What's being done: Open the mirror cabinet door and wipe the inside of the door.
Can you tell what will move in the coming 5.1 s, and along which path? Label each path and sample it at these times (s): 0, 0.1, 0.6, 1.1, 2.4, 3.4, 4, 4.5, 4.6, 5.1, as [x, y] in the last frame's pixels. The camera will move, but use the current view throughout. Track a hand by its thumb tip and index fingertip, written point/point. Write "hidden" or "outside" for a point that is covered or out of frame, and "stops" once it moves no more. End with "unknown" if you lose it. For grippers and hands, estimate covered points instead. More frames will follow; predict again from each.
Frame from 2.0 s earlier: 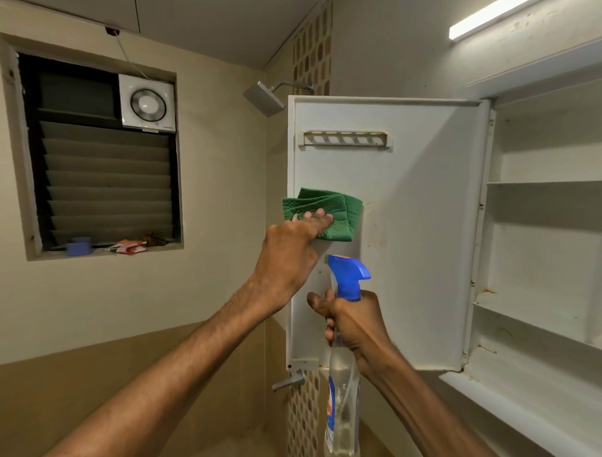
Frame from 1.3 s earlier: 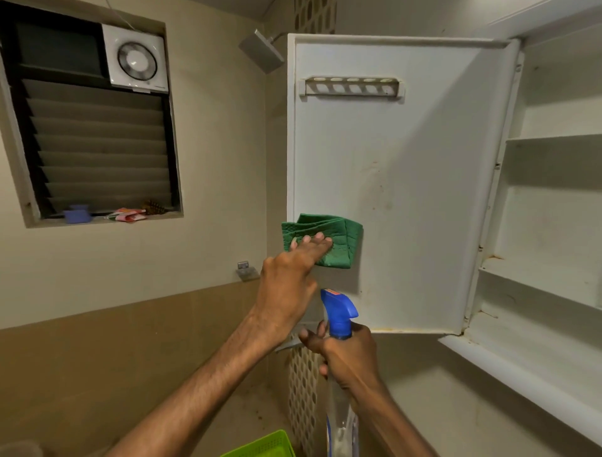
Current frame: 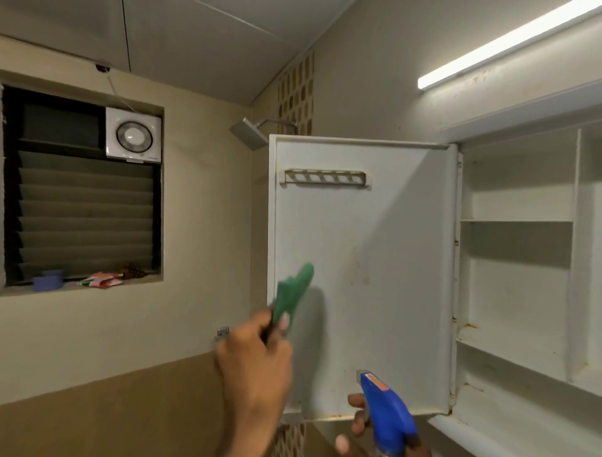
green cleaning cloth: [291, 297] [285, 205] [346, 205] [360, 223] [355, 347] [360, 399] [459, 376] [459, 386] [457, 389] [441, 405]
clear spray bottle with blue nozzle: [391, 438] [396, 419] [393, 365] [397, 366] outside outside outside outside outside outside
left hand: [282, 321]/[283, 311] [276, 247]/[275, 225] [330, 241]/[349, 213] [338, 255]/[363, 230] [339, 384]/[361, 346] [350, 419]/[362, 407] [422, 375]/[459, 380] [427, 382]/[461, 388] [423, 382]/[459, 390] [416, 403]/[438, 408]
right hand: outside/[356, 454] [355, 389]/[369, 354] [348, 302]/[356, 288] [354, 299]/[366, 295] [351, 448]/[365, 456] outside [418, 444]/[421, 445] outside outside outside

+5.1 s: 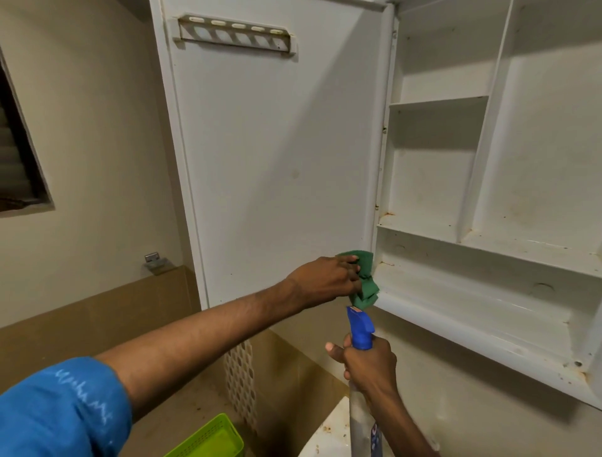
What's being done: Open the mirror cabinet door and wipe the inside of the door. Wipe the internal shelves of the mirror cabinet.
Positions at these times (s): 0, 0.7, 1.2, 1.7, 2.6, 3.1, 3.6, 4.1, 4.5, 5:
green cleaning cloth: [362, 279] [329, 291] [295, 298] [253, 308] [322, 301] outside [401, 11] [413, 26] [415, 44] [440, 44]
clear spray bottle with blue nozzle: [363, 400] [357, 414] [343, 413] [339, 412] [451, 368] [506, 177] [497, 143] [494, 149] [509, 151] [564, 170]
left hand: [342, 281]/[360, 282] [314, 297]/[323, 294] [276, 306]/[292, 299] [232, 314]/[249, 309] [304, 294]/[314, 293] [378, 23]/[384, 41] [420, 46]/[421, 45] [431, 59]/[423, 38] [453, 52]/[446, 50] [492, 42]/[493, 38]
right hand: [329, 346]/[343, 352] [323, 361]/[343, 358] [311, 355]/[330, 348] [306, 354]/[323, 347] [402, 304]/[412, 310] [448, 100]/[460, 97] [463, 72]/[463, 72] [449, 86]/[458, 81] [463, 96]/[477, 86] [508, 115]/[515, 101]

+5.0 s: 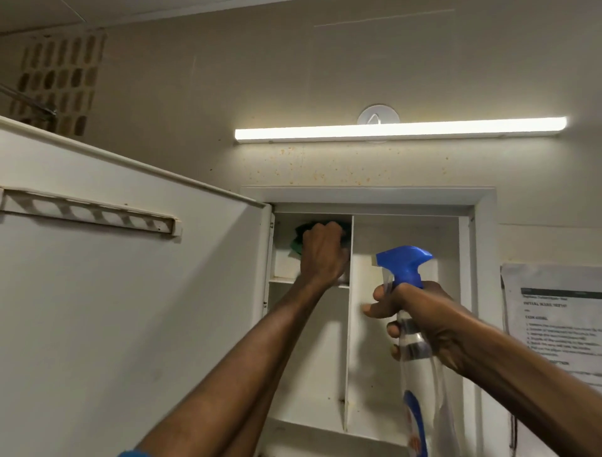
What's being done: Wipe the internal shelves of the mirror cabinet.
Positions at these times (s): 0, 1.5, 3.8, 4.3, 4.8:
green cleaning cloth: [307, 236] [333, 269] hidden hidden [336, 275]
clear spray bottle with blue nozzle: [420, 369] [389, 383] [331, 378] [413, 444] outside
left hand: [342, 244]/[341, 240] [319, 268]/[319, 272] unknown
right hand: [372, 315]/[372, 301] [325, 310]/[344, 308] [278, 301]/[296, 302] [340, 364]/[353, 364] [424, 361]/[430, 361]

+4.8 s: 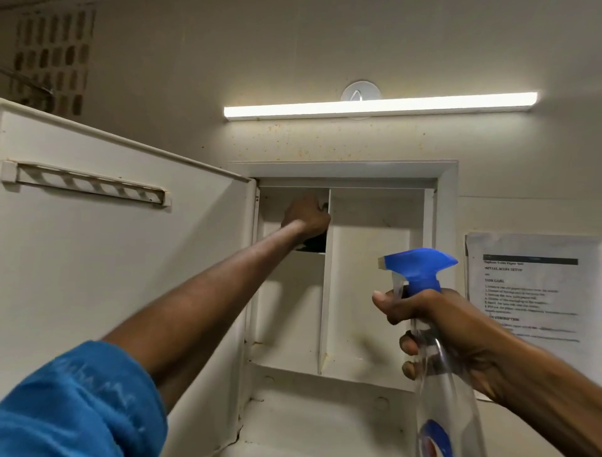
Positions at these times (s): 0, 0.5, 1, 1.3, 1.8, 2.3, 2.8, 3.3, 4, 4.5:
green cleaning cloth: [314, 243] [311, 237] [257, 309] [260, 274] [266, 260] [272, 261] [314, 268] [310, 310] [284, 348] [268, 340]
clear spray bottle with blue nozzle: [439, 377] [410, 384] [356, 383] [329, 359] [331, 380] [332, 387] [351, 414] [349, 449] outside [283, 456]
left hand: [321, 215]/[319, 223] [306, 237]/[305, 241] [246, 305]/[247, 300] [264, 286]/[269, 284] [265, 287]/[266, 265] [280, 286]/[284, 276] [317, 289]/[326, 276] [292, 337]/[297, 340] [281, 344]/[280, 335] [272, 330]/[271, 324]
right hand: [368, 305]/[380, 308] [351, 305]/[356, 306] [308, 302]/[313, 310] [286, 296]/[296, 298] [296, 318]/[301, 312] [306, 325]/[310, 325] [325, 356]/[322, 355] [318, 391]/[310, 380] [286, 404]/[284, 399] [256, 407]/[258, 405]

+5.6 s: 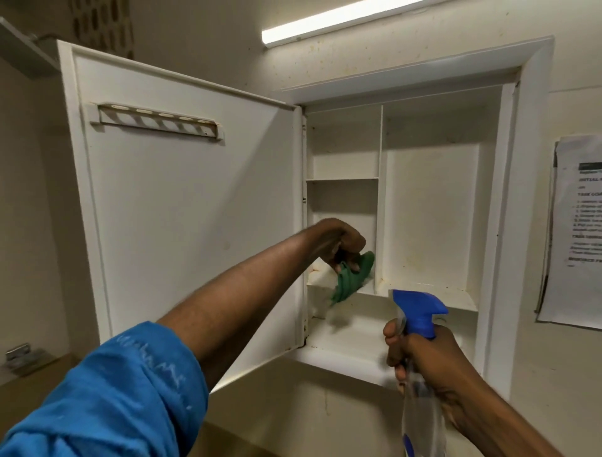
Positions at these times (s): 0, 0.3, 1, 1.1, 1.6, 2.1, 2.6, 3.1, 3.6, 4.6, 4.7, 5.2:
green cleaning cloth: [352, 277] [313, 252] [365, 271] [366, 270] [337, 234] [317, 220] [334, 200] [357, 241] [311, 358] [314, 298] [315, 297] [324, 301]
clear spray bottle with blue nozzle: [421, 400] [444, 396] [441, 382] [425, 373] [388, 321] [387, 282] [454, 303] [459, 361] [447, 424] [382, 403] [375, 403] [398, 400]
left hand: [351, 260]/[351, 268] [342, 217]/[343, 217] [361, 269]/[368, 264] [361, 271]/[367, 268] [325, 228]/[326, 226] [328, 227]/[334, 221] [343, 208]/[339, 193] [353, 232]/[360, 212] [303, 356]/[306, 346] [321, 311]/[310, 292] [322, 311]/[312, 292] [347, 311]/[330, 298]
right hand: [394, 358]/[384, 341] [412, 353]/[401, 339] [414, 360]/[400, 347] [399, 357]/[386, 345] [352, 276]/[350, 269] [359, 243]/[360, 237] [422, 275]/[413, 260] [422, 326]/[408, 307] [401, 379]/[396, 367] [364, 352]/[365, 356] [366, 355]/[365, 355] [385, 365]/[390, 359]

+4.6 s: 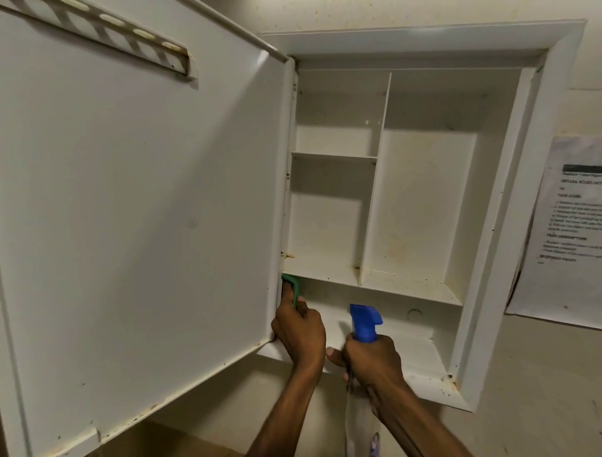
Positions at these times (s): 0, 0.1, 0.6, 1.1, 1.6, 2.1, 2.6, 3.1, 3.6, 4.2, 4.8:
green cleaning cloth: [291, 287] [291, 287] [299, 290] [359, 300] [398, 304] [430, 317] [425, 339] [378, 330] [313, 319] [318, 305] [338, 327]
clear spray bottle with blue nozzle: [362, 400] [354, 401] [382, 399] [450, 430] [464, 455] [449, 439] outside [414, 456] [393, 451] [335, 418] outside
left hand: [298, 302]/[286, 281] [299, 302]/[287, 281] [325, 302]/[305, 287] [381, 316]/[381, 306] [410, 327]/[418, 316] [424, 336]/[435, 324] [402, 347]/[433, 334] [356, 330]/[382, 326] [305, 313]/[301, 308] [316, 302]/[307, 295] [381, 310]/[374, 313]
right hand: [343, 347]/[345, 350] [345, 350]/[345, 350] [367, 361]/[374, 355] [408, 396]/[422, 380] [443, 407]/[448, 407] [425, 394]/[438, 385] [420, 432]/[433, 424] [382, 422]/[389, 411] [368, 403]/[367, 396] [316, 372]/[313, 365] [416, 397]/[415, 398]

